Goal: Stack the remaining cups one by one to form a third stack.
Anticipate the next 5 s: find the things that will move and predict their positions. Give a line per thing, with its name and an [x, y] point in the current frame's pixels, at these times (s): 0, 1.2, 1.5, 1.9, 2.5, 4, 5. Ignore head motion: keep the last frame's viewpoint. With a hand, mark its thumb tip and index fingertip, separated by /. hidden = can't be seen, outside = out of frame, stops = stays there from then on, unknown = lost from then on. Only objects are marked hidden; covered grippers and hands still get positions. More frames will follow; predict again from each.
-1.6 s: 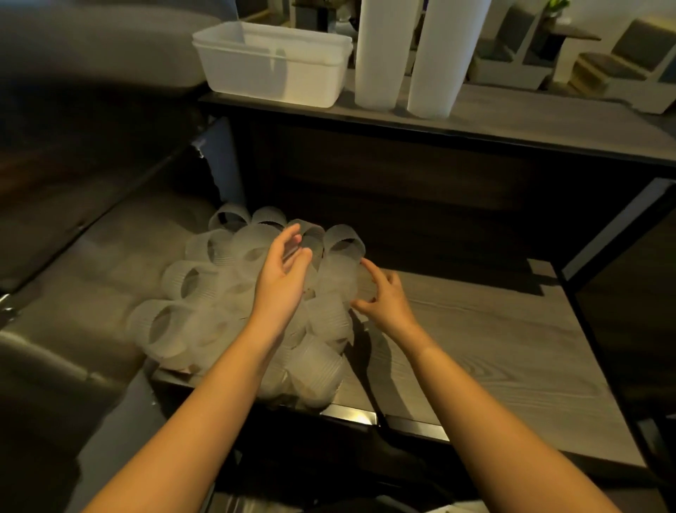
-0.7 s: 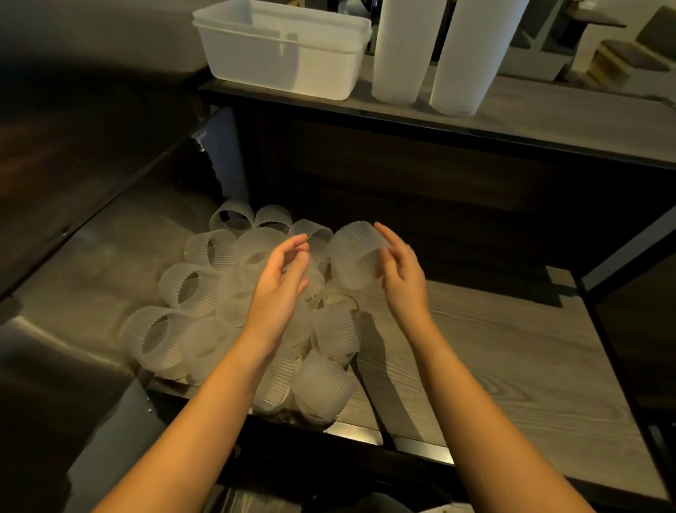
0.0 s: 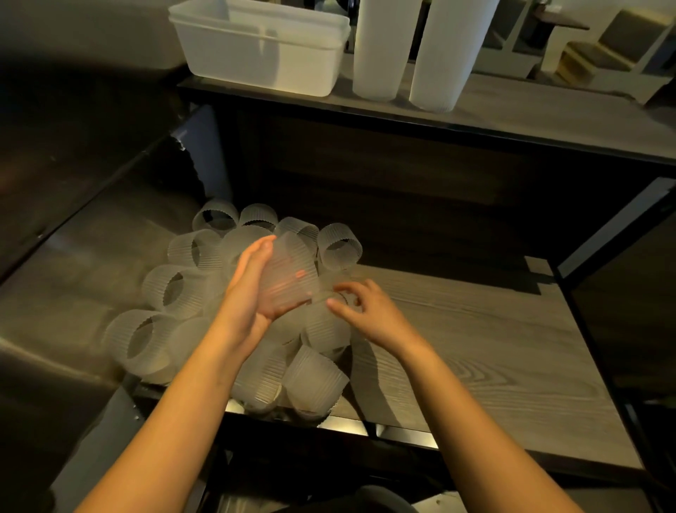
stack of clear ribbed plastic cups: [287, 275] [292, 276] [296, 270] [288, 272] [289, 268] [286, 257] [285, 253]
clear ribbed plastic cup: [327, 323] [340, 237] [315, 256] hidden hidden hidden hidden
clear ribbed plastic cup: hidden [335, 291] [335, 291] [335, 291] [355, 277] hidden hidden
clear ribbed plastic cup: [339, 245] [339, 245] [339, 245] [339, 245] [339, 245] [352, 213] hidden
left hand: [272, 244]/[280, 238] [274, 241]/[277, 230] [280, 242]/[279, 233] [271, 244]/[273, 236] [269, 240]/[272, 232] [262, 233]/[267, 224] [259, 230]/[262, 221]
right hand: [326, 299]/[332, 282] [356, 235]/[361, 207] [322, 262]/[324, 225] [357, 268]/[347, 247] [366, 280]/[357, 272] [379, 224]/[376, 207] [340, 281]/[327, 273]

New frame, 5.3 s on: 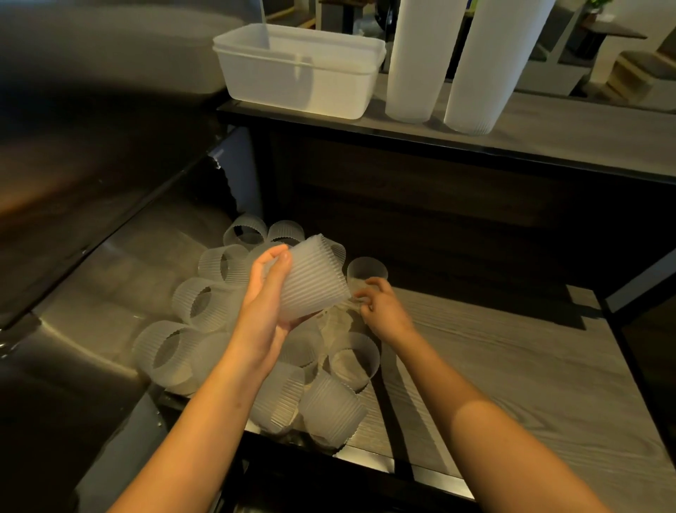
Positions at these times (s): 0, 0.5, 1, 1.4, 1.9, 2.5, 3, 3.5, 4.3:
stack of clear ribbed plastic cups: [312, 278] [307, 278] [311, 287] [313, 284] [311, 279] [317, 281] [318, 284] [310, 292] [292, 302]
clear ribbed plastic cup: [367, 276] [372, 265] [355, 265] hidden hidden hidden hidden hidden hidden
clear ribbed plastic cup: [353, 360] [353, 360] [353, 360] [353, 360] [351, 358] [372, 249] [333, 278] hidden hidden
clear ribbed plastic cup: [333, 408] [333, 408] [333, 408] [333, 408] [333, 408] [333, 408] [333, 408] [334, 407] [382, 277]
left hand: [287, 255]/[290, 244] [282, 254]/[286, 244] [294, 262]/[293, 251] [290, 262]/[291, 250] [284, 257]/[288, 247] [297, 260]/[299, 249] [290, 262]/[295, 250] [280, 272]/[282, 261] [257, 281]/[265, 271]
right hand: [359, 302]/[353, 291] [390, 280]/[378, 274] [385, 280]/[374, 275] [362, 304]/[354, 300] [358, 377]/[342, 364] [394, 265]/[385, 245] [355, 301]/[354, 266] [332, 383]/[333, 359] [413, 275]/[400, 271]

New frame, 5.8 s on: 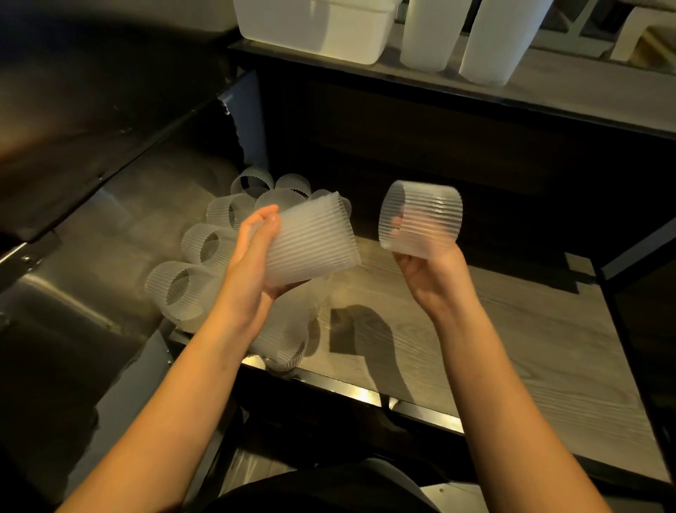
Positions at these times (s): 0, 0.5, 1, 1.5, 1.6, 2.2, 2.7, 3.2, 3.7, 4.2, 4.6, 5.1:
stack of clear ribbed plastic cups: [308, 240] [310, 231] [304, 212] [241, 208] [231, 209] [209, 217] [217, 217] [224, 228] [214, 223] [215, 221] [223, 220] [236, 227]
clear ribbed plastic cup: [420, 219] [367, 216] hidden hidden hidden hidden hidden hidden hidden hidden hidden hidden
clear ribbed plastic cup: hidden hidden hidden [308, 213] [308, 213] [284, 227] [278, 184] hidden hidden hidden hidden hidden
clear ribbed plastic cup: hidden hidden hidden hidden hidden hidden hidden [301, 238] [315, 239] [344, 217] [314, 204] [282, 225]
left hand: [277, 218]/[283, 208] [277, 207]/[283, 191] [260, 191]/[264, 177] [195, 184]/[201, 172] [185, 185]/[193, 173] [164, 196]/[173, 184] [173, 196]/[179, 186] [180, 209]/[186, 196] [168, 204]/[174, 191] [171, 203]/[180, 190] [183, 196]/[193, 186] [194, 201]/[205, 186]
right hand: [407, 218]/[401, 213] [363, 210]/[354, 205] [362, 203]/[350, 198] [281, 222]/[307, 185] [277, 225]/[299, 188] [291, 215]/[287, 212] [303, 214]/[291, 213] [321, 230]/[318, 206] [333, 240]/[333, 217] [372, 209]/[364, 197] [315, 185]/[305, 174] [291, 199]/[285, 189]

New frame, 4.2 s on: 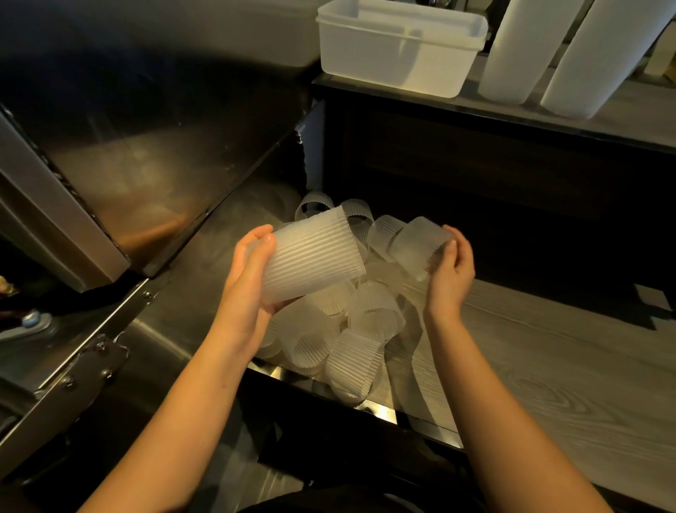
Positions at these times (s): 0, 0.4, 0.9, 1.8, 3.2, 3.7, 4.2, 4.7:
stack of clear ribbed plastic cups: [309, 255] [320, 255] [332, 261] [319, 246] [335, 254] [347, 268] [348, 258] [346, 255]
clear ribbed plastic cup: [420, 248] [407, 239] [368, 257] hidden hidden hidden hidden hidden
clear ribbed plastic cup: [376, 311] [376, 311] [376, 311] [364, 308] [409, 249] [384, 270] hidden hidden
clear ribbed plastic cup: [354, 364] [354, 364] [354, 364] [354, 364] [354, 364] [354, 364] [354, 364] [370, 351]
left hand: [272, 238]/[277, 224] [286, 232]/[291, 220] [295, 237]/[301, 221] [283, 224]/[285, 213] [305, 225]/[306, 205] [317, 240]/[322, 216] [311, 236]/[314, 216] [304, 233]/[307, 215]
right hand: [451, 241]/[441, 228] [406, 220]/[399, 210] [380, 233]/[370, 221] [375, 305]/[366, 272] [409, 237]/[402, 226] [372, 261]/[376, 240] [404, 356]/[380, 312] [387, 328]/[369, 309]

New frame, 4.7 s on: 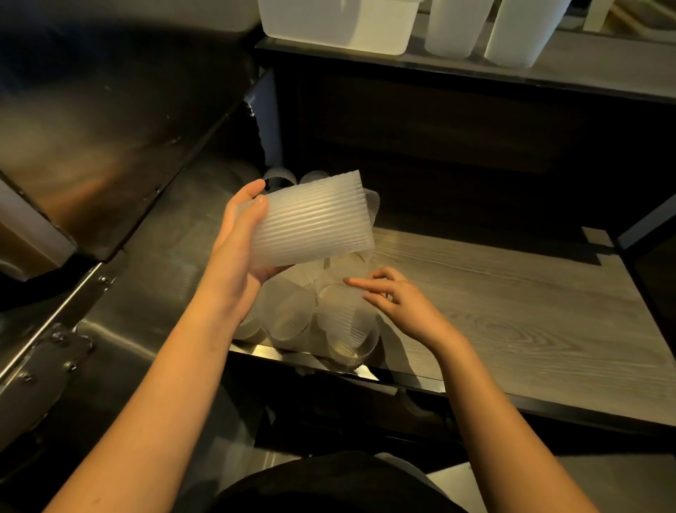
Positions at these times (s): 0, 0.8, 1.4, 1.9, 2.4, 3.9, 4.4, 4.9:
stack of clear ribbed plastic cups: [311, 220] [302, 222] [317, 226] [313, 219] [300, 203] [304, 212] [306, 207] [311, 207]
clear ribbed plastic cup: [346, 314] [391, 202] hidden hidden hidden hidden hidden hidden
clear ribbed plastic cup: [353, 345] [353, 345] [353, 345] [359, 330] [400, 220] hidden hidden hidden
clear ribbed plastic cup: [338, 290] [338, 290] [338, 290] [338, 290] [338, 290] [342, 294] [428, 179] [351, 198]
left hand: [265, 200]/[266, 183] [262, 199]/[265, 176] [278, 201]/[277, 181] [272, 196]/[272, 177] [252, 188]/[259, 175] [254, 190]/[257, 174] [256, 184]/[259, 168] [267, 183]/[268, 165]
right hand: [360, 290]/[342, 275] [391, 201]/[384, 193] [380, 238]/[372, 247] [370, 307]/[369, 304] [416, 204]/[412, 203] [362, 287]/[367, 282] [422, 199]/[422, 197] [358, 205]/[356, 194]

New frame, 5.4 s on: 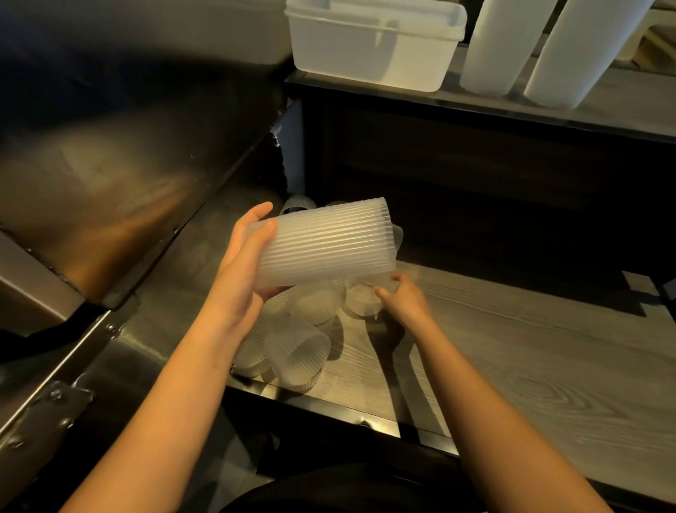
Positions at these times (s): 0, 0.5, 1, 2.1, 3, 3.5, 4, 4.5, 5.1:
stack of clear ribbed plastic cups: [322, 243] [330, 229] [340, 235] [324, 222] [317, 224] [307, 224] [317, 221] [305, 215] [299, 216]
clear ribbed plastic cup: [367, 294] [461, 214] [400, 228] hidden hidden hidden hidden hidden hidden
clear ribbed plastic cup: hidden [378, 258] [378, 258] [378, 258] [378, 258] [379, 260] [412, 181] hidden hidden
left hand: [275, 218]/[275, 202] [279, 207]/[282, 188] [294, 208]/[293, 189] [272, 202]/[274, 183] [262, 208]/[259, 191] [248, 210]/[244, 193] [257, 211]/[255, 193] [242, 207]/[238, 188] [236, 209]/[232, 189]
right hand: [376, 286]/[390, 273] [447, 227]/[444, 227] [400, 228]/[389, 220] [432, 200]/[440, 180] [397, 230]/[389, 213] [380, 261]/[375, 254] [436, 202]/[428, 189] [403, 225]/[392, 200] [344, 256]/[344, 247]

